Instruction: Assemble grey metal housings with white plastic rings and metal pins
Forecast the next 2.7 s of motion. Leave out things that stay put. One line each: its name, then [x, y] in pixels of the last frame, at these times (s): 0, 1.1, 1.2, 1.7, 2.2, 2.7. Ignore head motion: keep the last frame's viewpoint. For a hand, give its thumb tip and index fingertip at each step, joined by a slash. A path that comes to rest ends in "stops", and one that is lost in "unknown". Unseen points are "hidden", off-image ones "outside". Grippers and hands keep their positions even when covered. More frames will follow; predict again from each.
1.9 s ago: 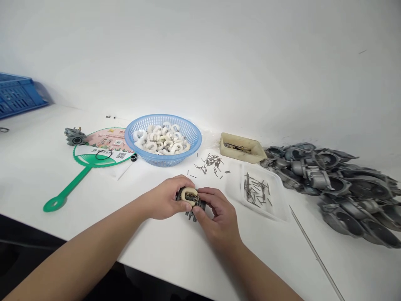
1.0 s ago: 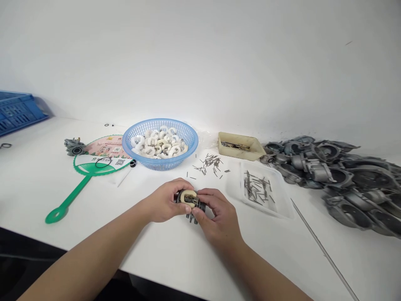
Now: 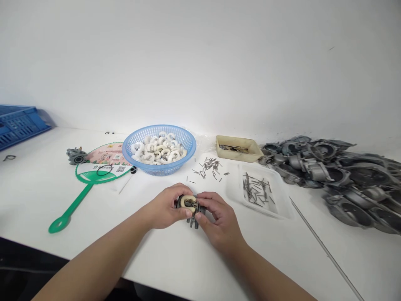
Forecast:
right hand: [196, 212]/[192, 201] [195, 210]/[192, 204] [195, 210]/[192, 204] [195, 212]/[194, 204] [196, 212]/[194, 204] [187, 223]/[192, 192]

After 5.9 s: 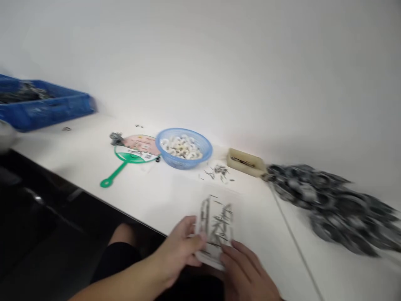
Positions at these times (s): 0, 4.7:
left hand: [212, 236]/[208, 224] [242, 187]/[234, 186]
right hand: [230, 277]/[218, 265] outside

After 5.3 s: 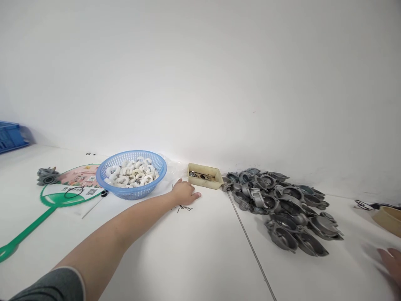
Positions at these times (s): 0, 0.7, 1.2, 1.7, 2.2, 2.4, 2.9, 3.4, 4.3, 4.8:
pile of loose metal pins: [184, 207] [184, 210] [183, 209] [185, 209] [188, 214] [182, 213] [169, 210] stops
left hand: [201, 193]/[194, 193] [194, 194]/[188, 194] [193, 195]/[186, 191] [190, 195]/[183, 198] [186, 219]/[187, 212] [192, 216]/[193, 204] [222, 235]/[223, 222] [219, 240]/[219, 227] [206, 260]/[206, 251] outside

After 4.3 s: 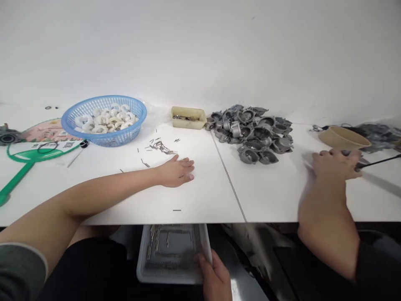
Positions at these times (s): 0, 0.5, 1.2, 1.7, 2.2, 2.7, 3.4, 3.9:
clear plastic pin tray: [174, 253] [171, 251] [170, 245] [172, 246] [153, 237] [165, 239] hidden hidden
pile of loose metal pins: [160, 147] [160, 147] [160, 147] [160, 147] [160, 147] [160, 147] [160, 147] [169, 146]
left hand: [193, 176]/[194, 172] [182, 231]/[190, 210] [158, 217]/[163, 188] [149, 266]/[167, 225] [128, 179]/[132, 163] [142, 267]/[160, 220] [169, 134]/[168, 127] [168, 134]/[166, 137]
right hand: [325, 169]/[287, 184] [196, 250]/[193, 254] [192, 248]/[189, 250] [184, 244]/[182, 245] [172, 234]/[173, 230] [171, 236]/[169, 239] [327, 113]/[324, 128] [325, 94]/[313, 109]

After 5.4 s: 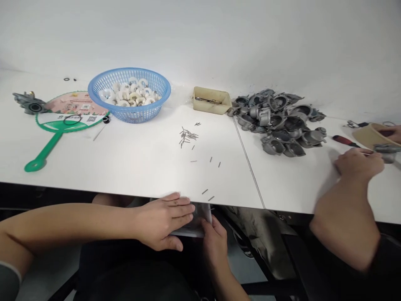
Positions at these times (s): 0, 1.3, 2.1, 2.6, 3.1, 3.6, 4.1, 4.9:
clear plastic pin tray: [196, 222] [207, 222] [210, 220] [218, 223] [235, 228] [207, 217] [205, 216] [202, 215]
left hand: [184, 247]/[195, 215] [230, 213]/[228, 190] [247, 217]/[248, 199] [271, 224]/[274, 206] [241, 240]/[248, 221] [192, 117]/[190, 111] [213, 126]/[212, 124] [207, 160]/[210, 158]
right hand: [201, 218]/[198, 218] [227, 220]/[224, 221] [234, 220]/[231, 220] [240, 221]/[235, 220] [238, 222]/[234, 223] [230, 215]/[228, 218] unknown

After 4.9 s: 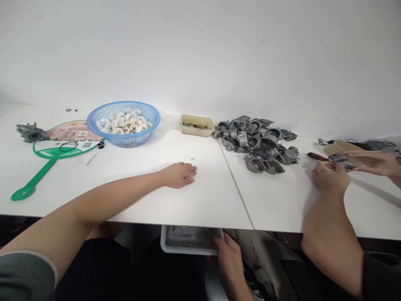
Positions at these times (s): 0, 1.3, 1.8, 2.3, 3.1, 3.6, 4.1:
clear plastic pin tray: [191, 239] [211, 243] [191, 241] [187, 246] [182, 246] [171, 241] [172, 242]
pile of loose metal pins: hidden hidden [182, 237] [177, 242] [173, 243] [162, 238] [166, 240]
left hand: [193, 179]/[196, 178] [205, 275]/[209, 243] [206, 212]/[207, 197] [202, 167]/[202, 166] [203, 175]/[206, 172] [166, 207]/[176, 197] [159, 235]/[175, 222]
right hand: [213, 233]/[211, 236] [212, 237]/[209, 235] [213, 240]/[211, 241] [210, 247]/[208, 250] [206, 242]/[204, 247] [193, 240]/[192, 243] [191, 239]/[190, 243]

